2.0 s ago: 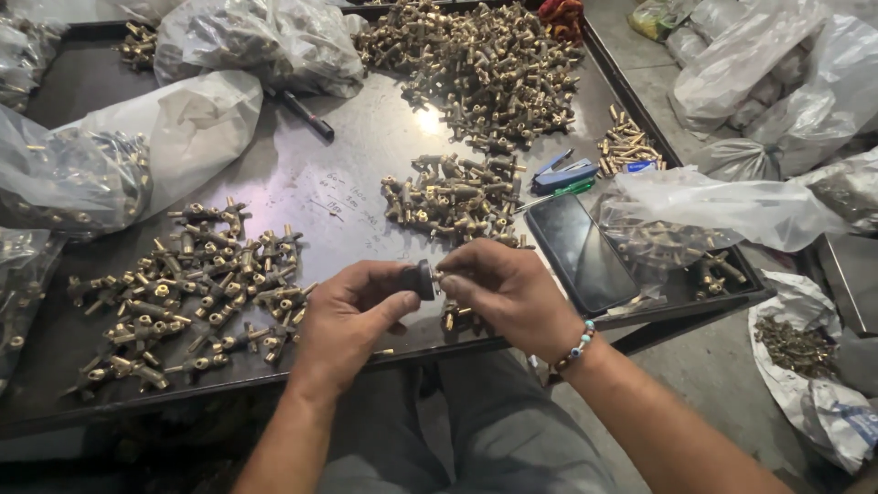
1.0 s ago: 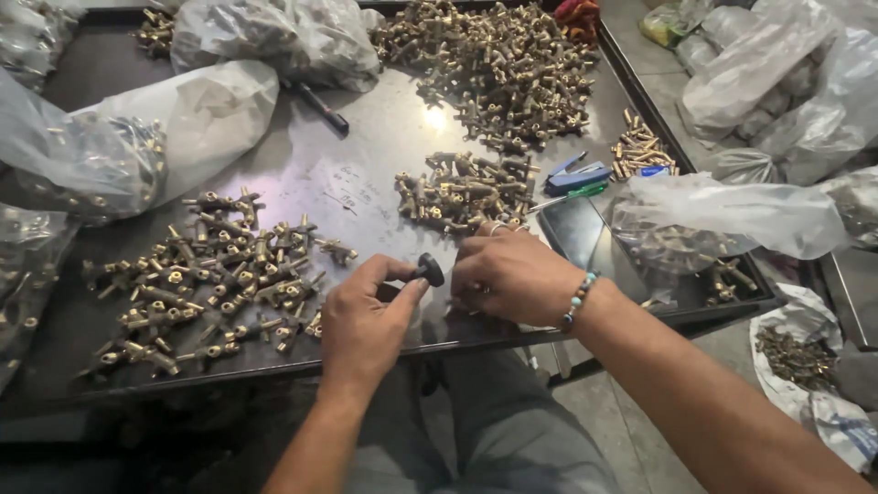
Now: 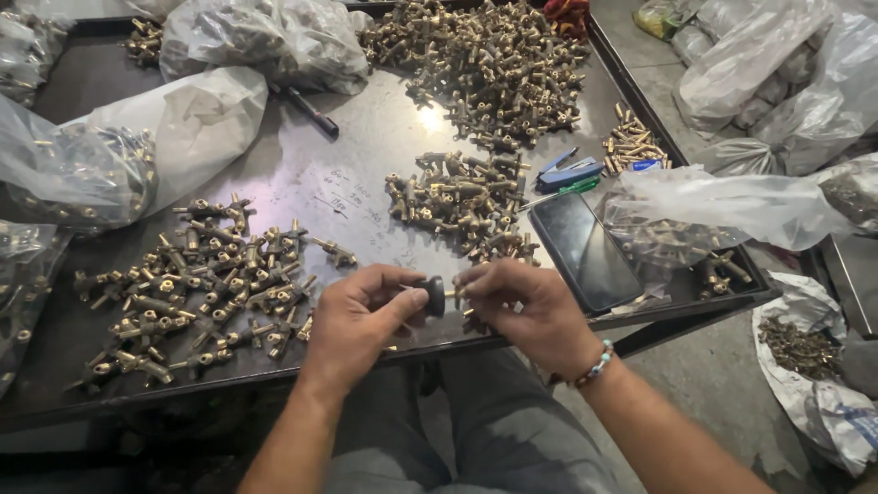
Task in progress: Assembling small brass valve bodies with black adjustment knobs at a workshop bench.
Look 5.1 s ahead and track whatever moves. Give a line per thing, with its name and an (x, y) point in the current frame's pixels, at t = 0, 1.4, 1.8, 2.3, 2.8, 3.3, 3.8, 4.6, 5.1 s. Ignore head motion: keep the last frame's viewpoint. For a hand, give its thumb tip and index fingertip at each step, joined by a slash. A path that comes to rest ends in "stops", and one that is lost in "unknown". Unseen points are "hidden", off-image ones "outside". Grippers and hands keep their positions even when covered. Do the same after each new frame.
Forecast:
black round knob tool: (434, 295) (434, 299) (438, 285) (422, 278) (428, 279) (435, 282) (442, 294) (435, 281) (436, 285)
brass valve body: (464, 294) (452, 297) (462, 287) (446, 226) (333, 268) (333, 268) (333, 268) hidden hidden
left hand: (419, 295)/(421, 283) (416, 296)/(426, 290) (428, 299)/(424, 284) (412, 290)/(403, 278) (417, 294)/(411, 279) (425, 294)/(422, 279) (428, 304)/(427, 289) (424, 294)/(418, 282) (423, 301)/(418, 286)
right hand: (476, 304)/(478, 293) (466, 309)/(460, 295) (470, 278)/(464, 280) (459, 248)/(446, 220) (485, 289)/(482, 276) (480, 276)/(468, 279) (469, 296)/(457, 286) (470, 256)/(469, 278) (497, 281)/(470, 269)

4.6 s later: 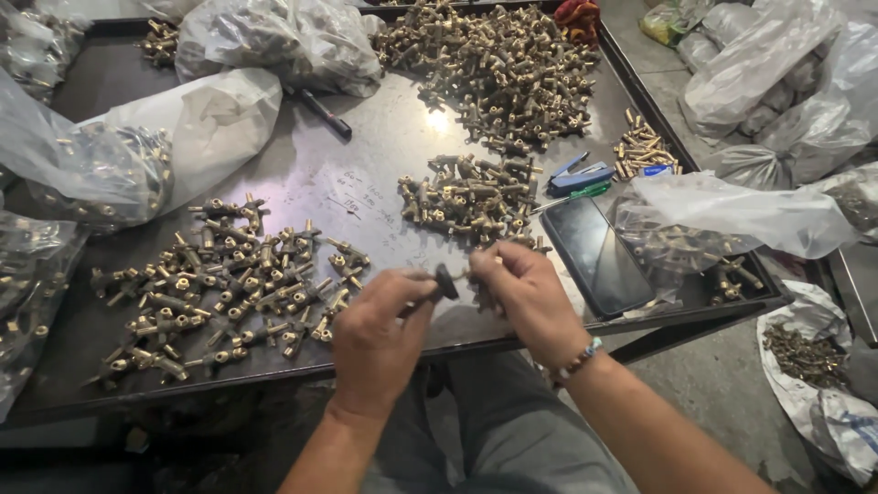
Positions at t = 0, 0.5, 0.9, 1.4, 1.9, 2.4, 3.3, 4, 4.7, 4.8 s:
brass valve body: hidden (480, 277) (473, 267) (475, 271) (469, 288) (468, 294) (461, 289) (474, 189) hidden hidden
right hand: (479, 258)/(477, 280) (504, 284)/(477, 271) (481, 279)/(488, 259) (490, 269)/(476, 289) (485, 283)/(476, 301) (480, 289)/(471, 305) (469, 290)/(466, 299) (497, 223)/(484, 193) (510, 268)/(500, 258) (501, 261)/(499, 262)

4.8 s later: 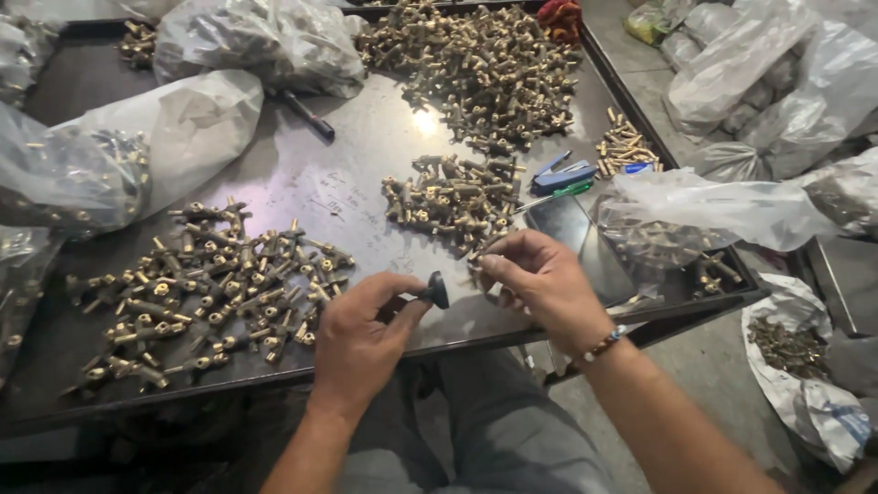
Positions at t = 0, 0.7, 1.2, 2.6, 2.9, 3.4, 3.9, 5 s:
brass valve body: (481, 258) (462, 291) (459, 284) hidden hidden hidden hidden hidden
brass valve body: hidden hidden hidden (480, 257) (463, 277) (458, 292) (458, 291) hidden
handful of brass valve bodies: (428, 204) (428, 204) (428, 204) (428, 204) (428, 204) (428, 204) (428, 204) (422, 227)
left hand: (426, 304)/(419, 288) (430, 307)/(426, 289) (421, 296)/(422, 285) (421, 302)/(414, 290) (420, 296)/(415, 287) (427, 309)/(424, 291) (423, 310)/(420, 288) (396, 276)/(392, 260)
right hand: (488, 260)/(487, 261) (470, 281)/(475, 285) (464, 290)/(459, 283) (480, 265)/(493, 246) (482, 275)/(481, 261) (473, 301)/(465, 285) (465, 298)/(460, 288) (378, 201)/(390, 193)

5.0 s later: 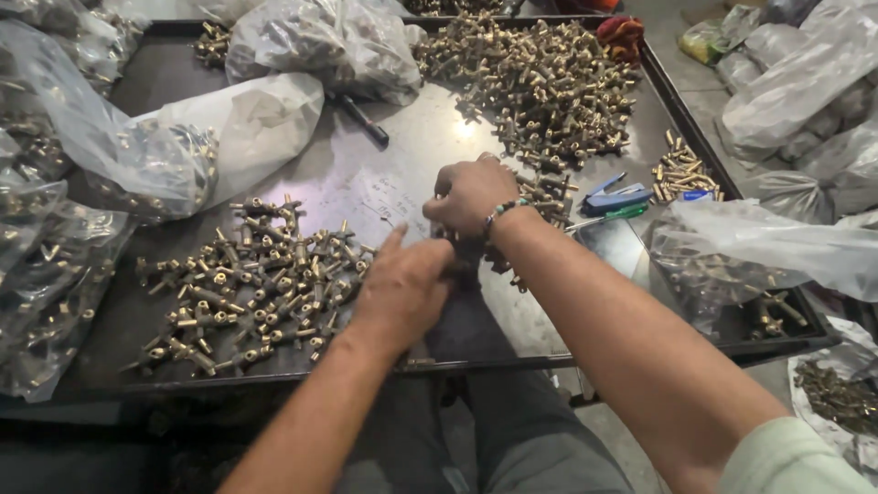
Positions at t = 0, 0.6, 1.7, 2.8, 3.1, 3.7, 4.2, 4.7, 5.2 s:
black round knob tool: hidden (422, 270) (480, 300) (473, 303) (468, 300) (449, 277) (434, 263) (463, 282) (465, 286)
handful of brass valve bodies: (473, 236) (501, 266) (554, 253) stops
brass valve body: hidden hidden (501, 289) (493, 302) (488, 300) (492, 231) hidden hidden hidden
brass valve body: hidden hidden hidden hidden hidden (451, 318) (449, 324) (503, 279) (503, 289)
left hand: (446, 282)/(444, 266) (410, 283)/(404, 268) (464, 312)/(463, 298) (458, 306)/(460, 293) (455, 305)/(458, 288) (437, 292)/(431, 279) (428, 279)/(418, 269) (451, 295)/(446, 277) (454, 298)/(451, 280)
right hand: (433, 207)/(444, 199) (474, 300)/(476, 288) (526, 280)/(519, 274) (510, 312)/(506, 298) (501, 308)/(501, 295) (515, 245)/(507, 217) (459, 326)/(458, 316) (512, 280)/(501, 282) (509, 283)/(496, 295)

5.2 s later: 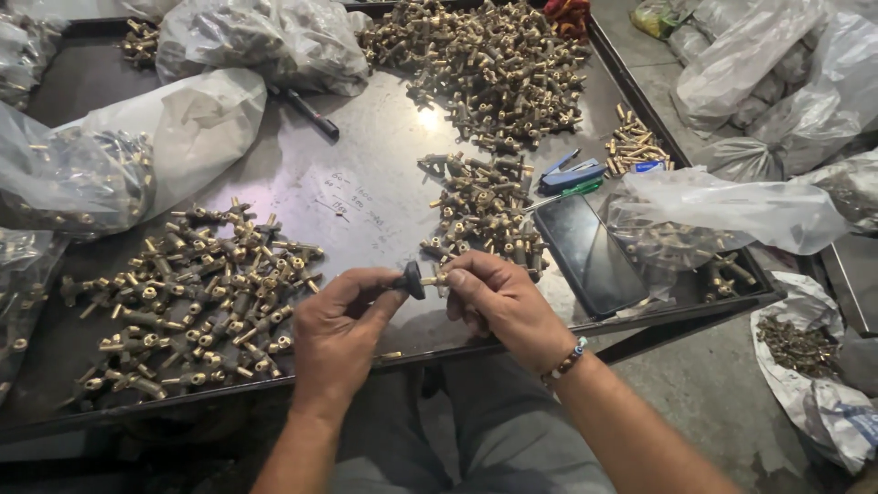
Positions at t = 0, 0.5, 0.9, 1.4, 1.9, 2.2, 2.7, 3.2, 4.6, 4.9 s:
black round knob tool: (412, 280) (416, 289) (424, 290) (414, 282) (399, 271) (411, 272) (413, 287) (428, 283) stops
brass valve body: (442, 280) (438, 287) (446, 289) (334, 264) stops
brass valve body: hidden hidden hidden hidden (442, 238) (450, 267) (435, 282) (448, 277) (305, 241) (305, 241)
left hand: (401, 294)/(396, 276) (400, 287)/(403, 276) (415, 305)/(410, 285) (402, 298)/(392, 284) (389, 285)/(382, 273) (399, 285)/(393, 278) (395, 283)/(401, 275) (415, 300)/(409, 284) stops
right hand: (456, 273)/(445, 287) (441, 295)/(433, 288) (444, 279)/(451, 306) (423, 243)/(419, 216) (433, 232)/(448, 226) (464, 261)/(457, 256) (448, 295)/(441, 280) (460, 266)/(453, 273) (470, 278)/(464, 270) (463, 292)/(455, 277)

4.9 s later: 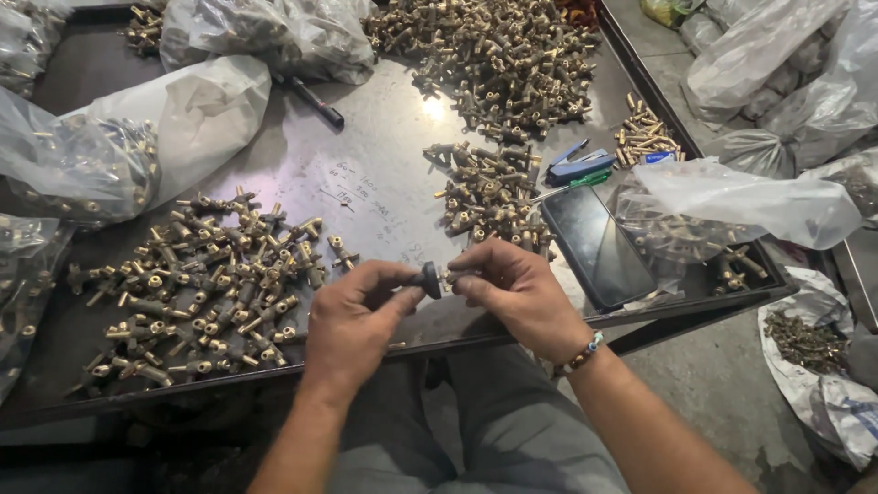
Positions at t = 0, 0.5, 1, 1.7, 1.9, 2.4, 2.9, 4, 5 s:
black round knob tool: (429, 280) (431, 284) (426, 283) (431, 286) (427, 280) (430, 280) (432, 285) (435, 291) (441, 294)
brass valve body: (453, 276) (450, 283) (411, 238) (343, 214) stops
brass valve body: hidden hidden hidden (464, 251) (463, 260) (458, 278) (459, 282) (452, 291) (347, 251)
left hand: (416, 292)/(415, 275) (418, 297)/(414, 277) (414, 299)/(405, 287) (418, 294)/(415, 276) (416, 288)/(412, 274) (417, 291)/(413, 277) (418, 293)/(418, 277) (420, 302)/(418, 287) (429, 306)/(425, 290)
right hand: (464, 284)/(457, 269) (458, 283)/(453, 277) (452, 256)/(437, 208) (471, 258)/(478, 241) (469, 268)/(476, 258) (472, 287)/(467, 272) (472, 289)/(467, 274) (459, 296)/(457, 284) (511, 275)/(487, 269)

